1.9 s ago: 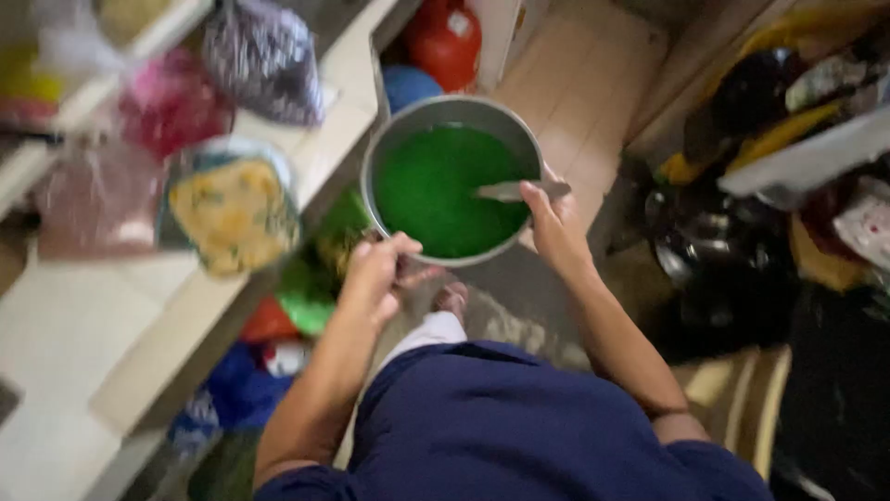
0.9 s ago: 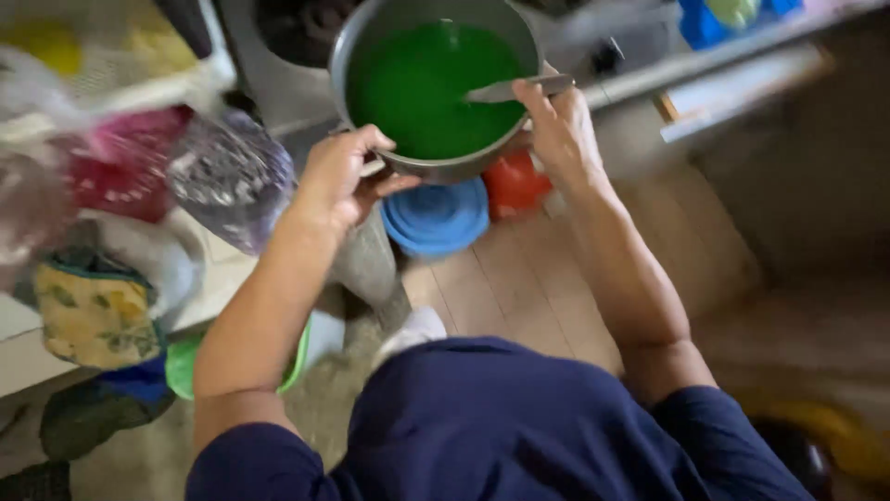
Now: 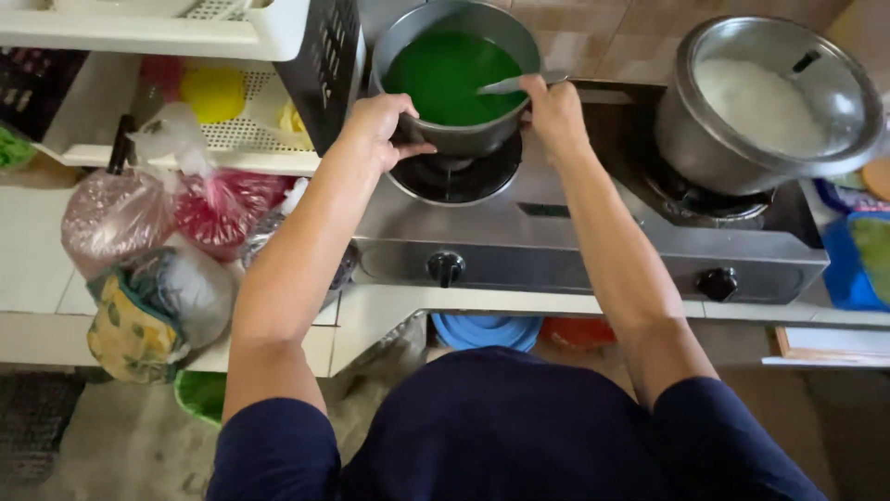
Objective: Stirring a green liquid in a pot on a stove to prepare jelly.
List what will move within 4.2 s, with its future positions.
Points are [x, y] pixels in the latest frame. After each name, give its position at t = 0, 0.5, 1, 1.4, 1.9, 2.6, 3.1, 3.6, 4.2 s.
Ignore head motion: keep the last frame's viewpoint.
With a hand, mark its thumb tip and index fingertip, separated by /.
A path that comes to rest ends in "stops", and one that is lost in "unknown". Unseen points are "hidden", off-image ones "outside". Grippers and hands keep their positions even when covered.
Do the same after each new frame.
metal pot of green liquid: [456, 77] [450, 65] [450, 69] outside stops
metal ladle: [512, 85] [509, 74] [505, 79] [511, 74] [511, 74] hidden hidden outside outside
black stove knob: [445, 266] [445, 266] [445, 266] [445, 266] [501, 166] [466, 109] [494, 117] stops
left hand: [411, 111]/[413, 100] [407, 98]/[406, 94] [407, 98]/[407, 98] [400, 187]/[387, 162] [466, 235]/[439, 203] [469, 238]/[439, 207] [465, 220]/[442, 197] [452, 204]/[440, 188] [450, 198]/[428, 192]
right hand: [530, 79]/[532, 116] [525, 69]/[518, 87] [521, 72]/[513, 60] [548, 84]/[573, 71] [495, 180]/[515, 182] [454, 135]/[462, 126] [480, 21]/[477, 10] outside outside

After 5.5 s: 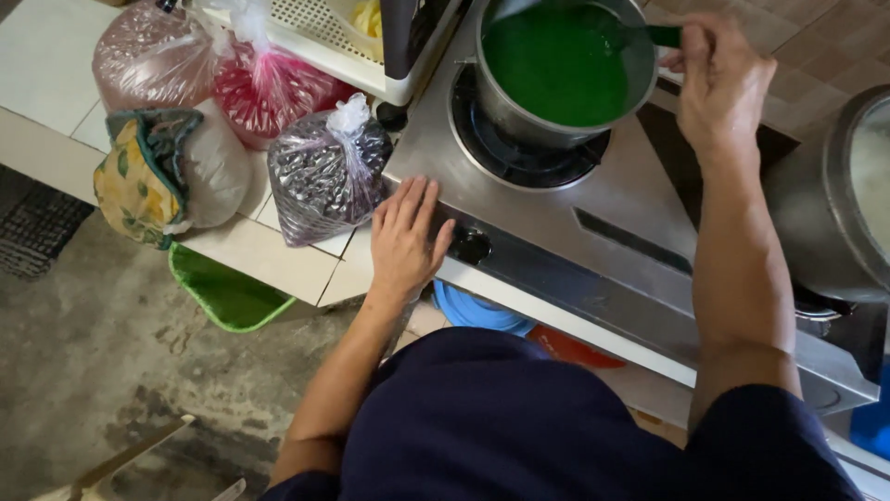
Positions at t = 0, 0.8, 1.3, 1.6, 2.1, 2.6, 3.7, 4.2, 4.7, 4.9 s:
metal ladle: [640, 35] [645, 99] [570, 84] [604, 47] [654, 65] [605, 57] [673, 56] [611, 61] [649, 106] [672, 82]
right hand: [693, 27]/[687, 27] [716, 72]/[701, 71] [605, 101]/[603, 84] [640, 70]/[638, 53] [701, 56]/[696, 50] [652, 45]/[644, 42] [744, 50]/[744, 43] [678, 49]/[670, 50] [739, 82]/[729, 77] [758, 67]/[749, 62]

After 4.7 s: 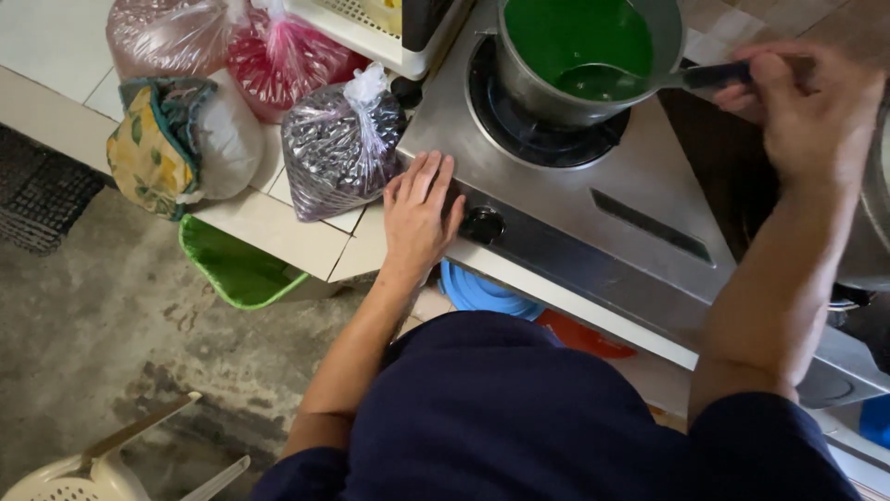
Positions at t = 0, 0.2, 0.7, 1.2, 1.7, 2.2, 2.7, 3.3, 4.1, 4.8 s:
metal ladle: [667, 79] [692, 53] [668, 6] [632, 59] [697, 30] [654, 13] [650, 72] [689, 12] [639, 77] [669, 6]
right hand: [763, 54]/[753, 49] [784, 37]/[775, 32] outside [701, 29]/[695, 23] [779, 7]/[771, 4] outside [728, 47]/[724, 43] outside [703, 59]/[698, 49] [718, 5]/[716, 1]

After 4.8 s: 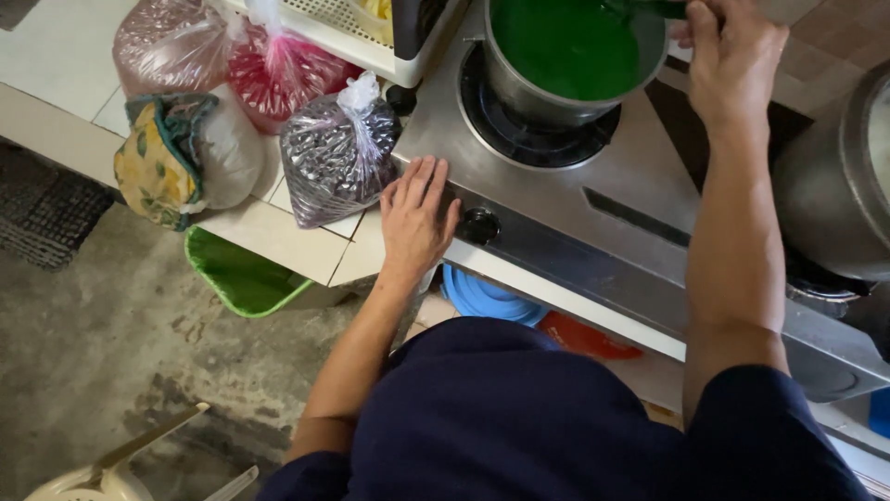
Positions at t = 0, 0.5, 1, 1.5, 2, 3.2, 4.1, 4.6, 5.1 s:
metal ladle: [651, 7] [670, 52] [658, 81] [603, 78] [588, 38] [605, 42] [668, 35] [640, 34] [638, 89]
right hand: [698, 4]/[696, 0] [723, 8]/[711, 19] [719, 45]/[699, 57] [657, 71]/[665, 59] [619, 60]/[618, 48] [650, 47]/[644, 40] [726, 32]/[728, 22] [669, 31]/[681, 34] [699, 71]/[712, 67]

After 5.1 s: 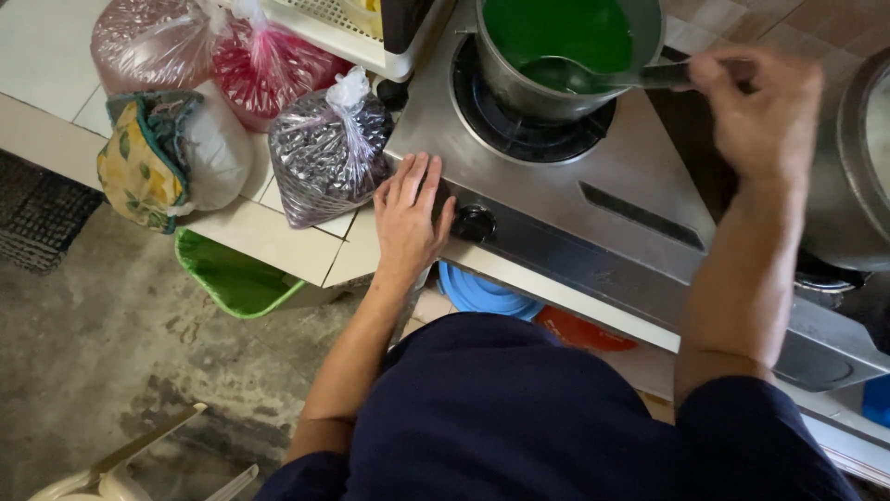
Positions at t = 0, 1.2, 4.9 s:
metal ladle: [633, 78] [615, 66] hidden
left hand: [452, 199]/[437, 157] [453, 200]/[437, 158] [623, 208]/[633, 173]
right hand: [694, 59]/[707, 55] [679, 44]/[694, 40] unknown

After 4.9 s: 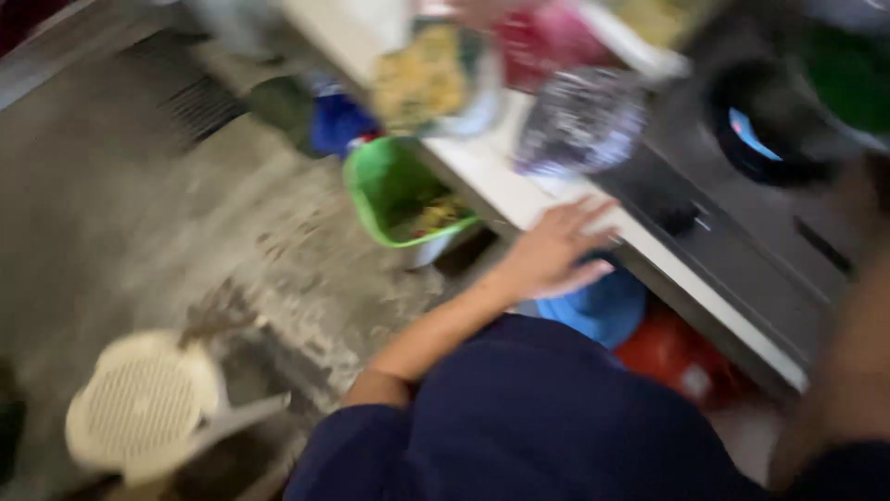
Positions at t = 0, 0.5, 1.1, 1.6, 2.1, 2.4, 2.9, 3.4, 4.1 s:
metal ladle: hidden hidden [660, 26] [681, 28] [684, 54] [671, 71] [608, 62] [619, 51] [634, 37]
left hand: [607, 271]/[613, 237] [529, 206]/[514, 155] [515, 208]/[480, 157] stops

